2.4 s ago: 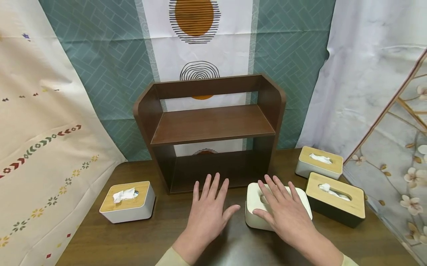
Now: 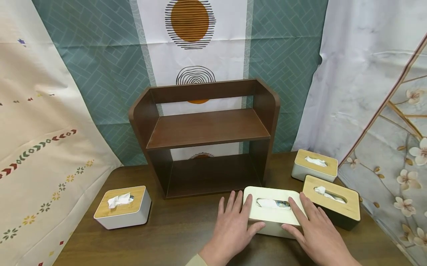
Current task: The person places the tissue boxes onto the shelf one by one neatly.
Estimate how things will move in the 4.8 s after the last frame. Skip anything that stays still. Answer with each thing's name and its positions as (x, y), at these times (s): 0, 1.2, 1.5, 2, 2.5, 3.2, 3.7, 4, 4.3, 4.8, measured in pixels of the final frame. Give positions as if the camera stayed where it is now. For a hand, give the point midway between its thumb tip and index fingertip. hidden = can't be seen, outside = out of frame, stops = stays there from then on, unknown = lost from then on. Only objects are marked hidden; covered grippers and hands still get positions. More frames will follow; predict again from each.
cream rounded tissue box: (273, 211) (273, 211) (271, 211) (264, 207) (254, 200) (241, 190) (234, 181) (232, 177) (229, 174) (229, 172)
left hand: (255, 209) (254, 210) (252, 209) (246, 206) (237, 199) (224, 190) (218, 183) (217, 178) (215, 175) (215, 172)
right hand: (284, 215) (286, 213) (285, 213) (278, 208) (268, 200) (253, 188) (246, 179) (243, 175) (240, 172) (239, 169)

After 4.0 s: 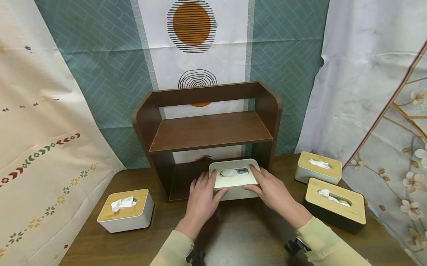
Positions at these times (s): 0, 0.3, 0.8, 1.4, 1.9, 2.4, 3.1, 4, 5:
right hand: (245, 177) (242, 174) (242, 172) (243, 172) (243, 172) (242, 172) (238, 176) (212, 190) (178, 209)

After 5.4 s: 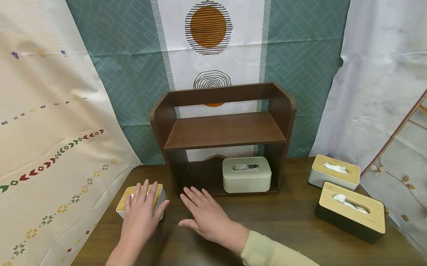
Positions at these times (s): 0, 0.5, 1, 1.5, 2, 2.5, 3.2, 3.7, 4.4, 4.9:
white tissue box with wooden lid: (141, 202) (141, 202) (141, 202) (141, 202) (141, 202) (141, 202) (145, 204) (149, 206) (156, 209) (159, 210)
left hand: (160, 193) (145, 194) (134, 196) (129, 200) (128, 202) unknown
right hand: (178, 210) (164, 215) (158, 216) unknown

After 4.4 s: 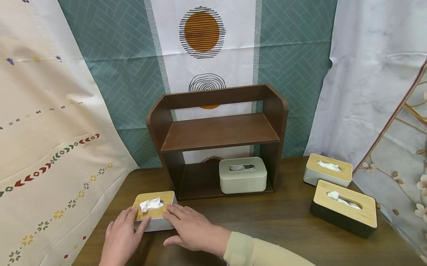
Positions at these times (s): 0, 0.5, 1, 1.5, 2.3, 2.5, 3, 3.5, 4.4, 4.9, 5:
white tissue box with wooden lid: (153, 211) (157, 211) (157, 212) (157, 212) (164, 212) (170, 209) (185, 203) (194, 195) (197, 188) stops
left hand: (141, 214) (143, 214) (143, 214) (145, 216) (154, 216) (159, 214) (173, 208) (184, 200) unknown
right hand: (161, 229) (164, 227) (163, 224) (162, 226) (170, 222) (176, 219) (191, 211) (202, 201) (204, 192) stops

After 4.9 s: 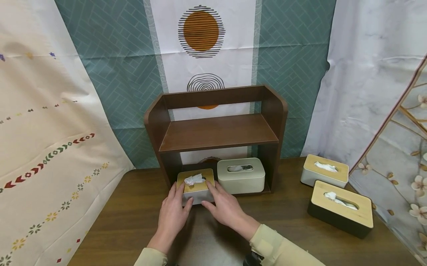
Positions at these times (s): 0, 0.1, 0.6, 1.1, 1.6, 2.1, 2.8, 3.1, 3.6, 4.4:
left hand: (186, 192) (187, 191) (187, 189) (187, 188) (187, 187) (187, 187) (201, 191) (219, 192) (247, 195) (277, 195)
right hand: (203, 192) (203, 192) (203, 191) (203, 190) (203, 187) (203, 188) (223, 194) (239, 193) (265, 197) (301, 200)

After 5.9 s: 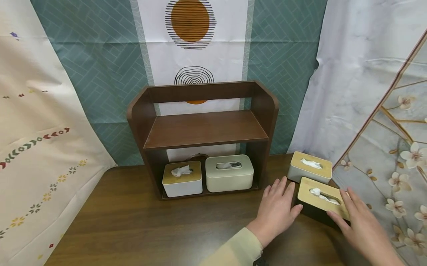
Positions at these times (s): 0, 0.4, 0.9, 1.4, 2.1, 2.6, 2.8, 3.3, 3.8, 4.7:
black tissue box with wooden lid: (324, 202) (324, 202) (324, 202) (324, 203) (325, 203) (325, 202) (323, 199) (316, 193) (306, 189) (284, 180)
left hand: (296, 194) (304, 195) (308, 198) (309, 202) (309, 203) (308, 200) (306, 197) (297, 192) (286, 188) (264, 183)
right hand: (334, 198) (342, 203) (343, 209) (344, 211) (343, 208) (344, 207) (343, 204) (336, 196) (325, 191) (304, 183)

